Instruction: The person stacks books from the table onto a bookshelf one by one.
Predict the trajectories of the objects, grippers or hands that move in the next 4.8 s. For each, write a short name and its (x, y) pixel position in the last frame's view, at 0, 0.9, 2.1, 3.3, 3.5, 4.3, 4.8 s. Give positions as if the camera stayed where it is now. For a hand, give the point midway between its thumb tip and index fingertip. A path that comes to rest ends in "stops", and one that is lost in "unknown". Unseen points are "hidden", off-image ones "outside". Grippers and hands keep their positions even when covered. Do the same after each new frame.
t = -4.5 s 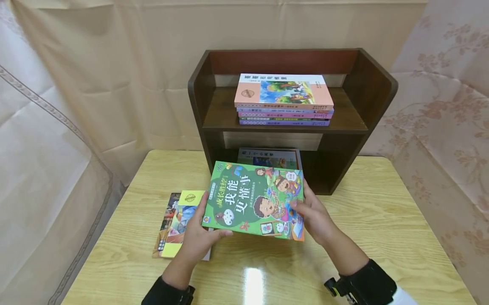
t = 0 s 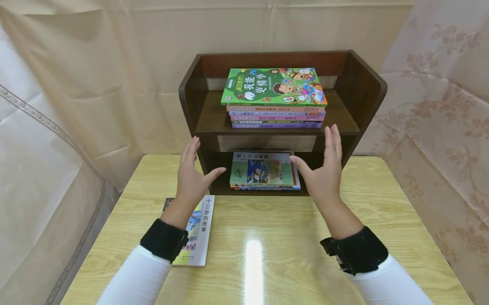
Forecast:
yellow and white book: (193, 229) (187, 229) (188, 231) (211, 218) (216, 218) (228, 222) (236, 223)
left hand: (211, 151) (178, 223) (177, 232) (203, 220) (207, 220) (208, 213) (202, 213)
right hand: (309, 141) (246, 204) (234, 226) (229, 221) (236, 218) (247, 212) (255, 212)

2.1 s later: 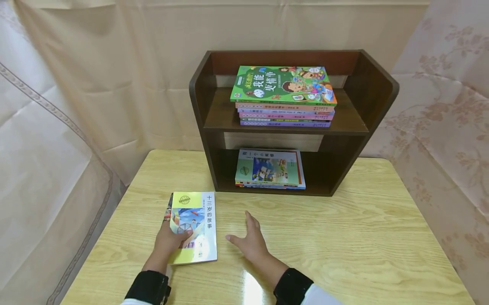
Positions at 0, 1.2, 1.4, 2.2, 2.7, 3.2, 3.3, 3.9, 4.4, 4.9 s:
yellow and white book: (193, 226) (217, 214) (222, 214) (233, 219) (241, 220) (252, 227) (255, 228) (255, 222) (257, 209) (259, 194)
left hand: (182, 226) (208, 216) (212, 216) (213, 209) (208, 209) (219, 215) (222, 217) (224, 218) (226, 210) (231, 201)
right hand: (239, 223) (234, 218) (241, 215) (252, 209) (259, 210) (266, 211) (268, 211) (276, 207) (289, 185) (289, 192)

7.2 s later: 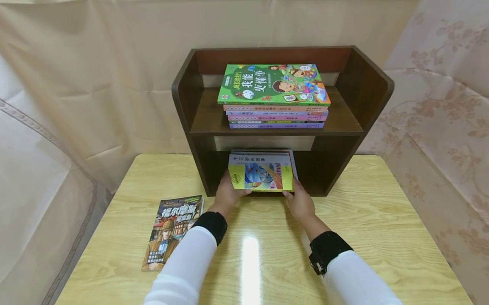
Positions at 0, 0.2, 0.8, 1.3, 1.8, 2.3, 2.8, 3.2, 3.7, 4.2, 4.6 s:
left hand: (242, 178) (241, 177) (241, 175) (241, 174) (239, 175) (226, 189) (187, 211) (162, 230) (164, 239) (165, 245) (161, 241)
right hand: (290, 183) (289, 181) (290, 178) (290, 177) (289, 180) (281, 190) (266, 199) (249, 210) (232, 222) stops

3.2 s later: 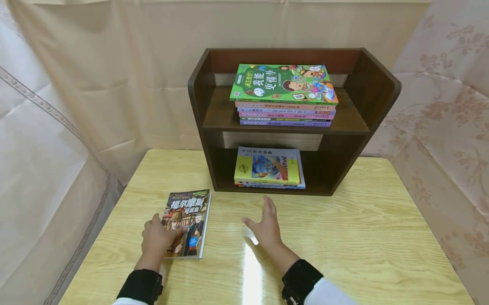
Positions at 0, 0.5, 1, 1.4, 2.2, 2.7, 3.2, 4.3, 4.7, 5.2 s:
dark Sherlock Holmes book: (183, 224) (185, 224) (184, 225) (186, 223) (211, 219) (231, 213) (244, 212) (263, 225) (270, 227) (269, 228)
left hand: (172, 221) (173, 229) (174, 235) (170, 231) (198, 227) (220, 221) (233, 217) (230, 217) (238, 218) (239, 219)
right hand: (256, 205) (239, 216) (238, 217) (239, 217) (238, 216) (256, 210) (268, 204) (281, 205) (283, 202) (282, 200)

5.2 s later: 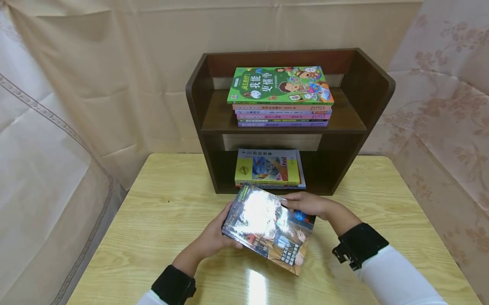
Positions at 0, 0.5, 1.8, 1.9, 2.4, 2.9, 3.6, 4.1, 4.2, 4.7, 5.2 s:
dark Sherlock Holmes book: (270, 228) (264, 216) (266, 181) (265, 180) (266, 176) (266, 176) (268, 169) (268, 165) (268, 164) stops
left hand: (240, 220) (235, 214) (240, 190) (241, 188) (243, 184) (244, 184) (246, 176) (246, 171) stops
right hand: (282, 200) (287, 192) (294, 190) (293, 191) (293, 188) (294, 189) (294, 182) (293, 176) stops

